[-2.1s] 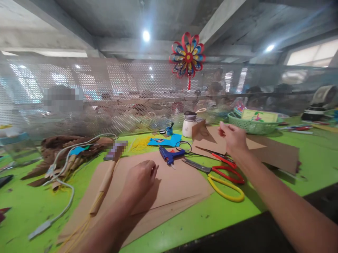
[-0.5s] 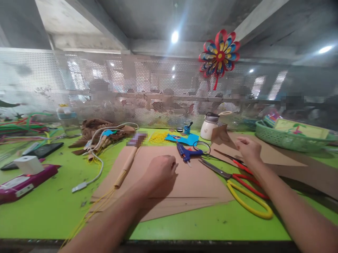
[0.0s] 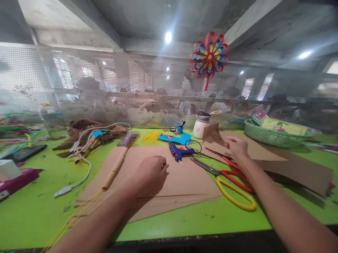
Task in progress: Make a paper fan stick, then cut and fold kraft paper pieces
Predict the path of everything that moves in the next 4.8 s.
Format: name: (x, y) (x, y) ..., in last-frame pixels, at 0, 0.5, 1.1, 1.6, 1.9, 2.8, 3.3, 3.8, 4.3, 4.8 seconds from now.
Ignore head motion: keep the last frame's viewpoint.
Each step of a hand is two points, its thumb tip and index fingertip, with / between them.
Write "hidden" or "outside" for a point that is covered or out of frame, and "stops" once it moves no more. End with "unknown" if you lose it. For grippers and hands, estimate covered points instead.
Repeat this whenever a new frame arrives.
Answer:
small kraft paper rectangle: (218, 146) (218, 146) (218, 146) (218, 147) (242, 127) (214, 140) (215, 142) (216, 139) (306, 136) (231, 143)
right hand: (226, 141)/(225, 138) (224, 143)/(222, 140) (221, 144)/(219, 143) (218, 147)/(221, 149) (244, 131)/(238, 132) (220, 142)/(215, 141) (226, 141)/(221, 138) (226, 141)/(222, 140) (312, 143)/(294, 134) outside

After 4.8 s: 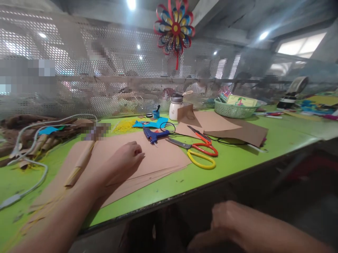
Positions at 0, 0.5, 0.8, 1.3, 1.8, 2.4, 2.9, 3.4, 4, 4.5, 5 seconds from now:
small kraft paper rectangle: (181, 116) (145, 129) (136, 150) (142, 150) (146, 156) (144, 150) (154, 140) (148, 150) (140, 148) (148, 146) (150, 144)
right hand: (218, 224)/(219, 236) (158, 130)/(159, 137) (151, 142)/(140, 142) (165, 127)/(162, 124) (157, 136)/(161, 139) (154, 138)/(160, 143) (161, 132)/(161, 128) (157, 137)/(156, 134) (154, 142)/(153, 129) (160, 134)/(162, 129) (159, 136)/(158, 132)

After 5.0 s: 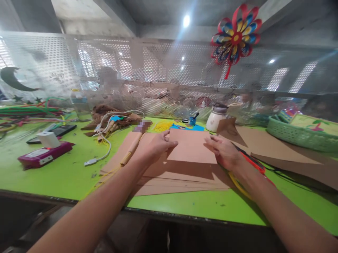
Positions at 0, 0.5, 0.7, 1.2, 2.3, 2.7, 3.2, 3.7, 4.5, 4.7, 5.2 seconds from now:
small kraft paper rectangle: (192, 146) (189, 158) (190, 158) (189, 160) (194, 170) stops
left hand: (180, 144)/(176, 132) (173, 159)/(171, 157) (174, 160)/(171, 158) (179, 149)/(173, 153) (174, 157)/(178, 149) (175, 159)/(180, 153) (177, 160)/(180, 157) (175, 159)/(179, 155) (176, 155)/(176, 151) (174, 153)/(172, 150) (179, 172)/(176, 157)
right hand: (204, 141)/(201, 136) (196, 157)/(195, 153) (197, 158)/(195, 154) (198, 159)/(197, 156) (202, 159)/(206, 161) (208, 162)/(205, 155) (208, 162)/(207, 158) (206, 157)/(207, 159) (206, 160)/(204, 157) stops

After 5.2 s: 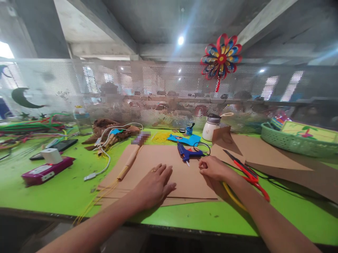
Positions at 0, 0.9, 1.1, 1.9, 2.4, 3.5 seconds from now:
left hand: (175, 184)/(173, 169) (177, 185)/(176, 174) (176, 185)/(176, 171) (173, 182)/(172, 176) (178, 153)/(180, 157) (178, 150)/(177, 155)
right hand: (203, 170)/(200, 168) (205, 171)/(201, 172) (205, 171)/(200, 171) (199, 156)/(199, 160) (205, 151)/(203, 151) (203, 150)/(202, 155)

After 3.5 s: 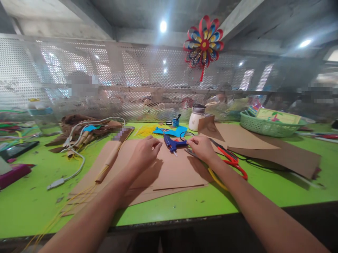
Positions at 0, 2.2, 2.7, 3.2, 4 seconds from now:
right hand: (188, 141)/(187, 146) (187, 154)/(188, 158) (187, 151)/(188, 155) (187, 144)/(187, 151) (188, 175)/(181, 160)

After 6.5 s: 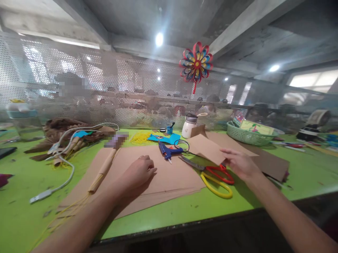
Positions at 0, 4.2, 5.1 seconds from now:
large kraft paper sheet: (269, 164) (175, 173) (165, 175)
left hand: (158, 170)/(152, 176) (143, 186)/(147, 168) unknown
right hand: (222, 156)/(221, 151) (166, 225)/(163, 200) (221, 209)/(215, 214)

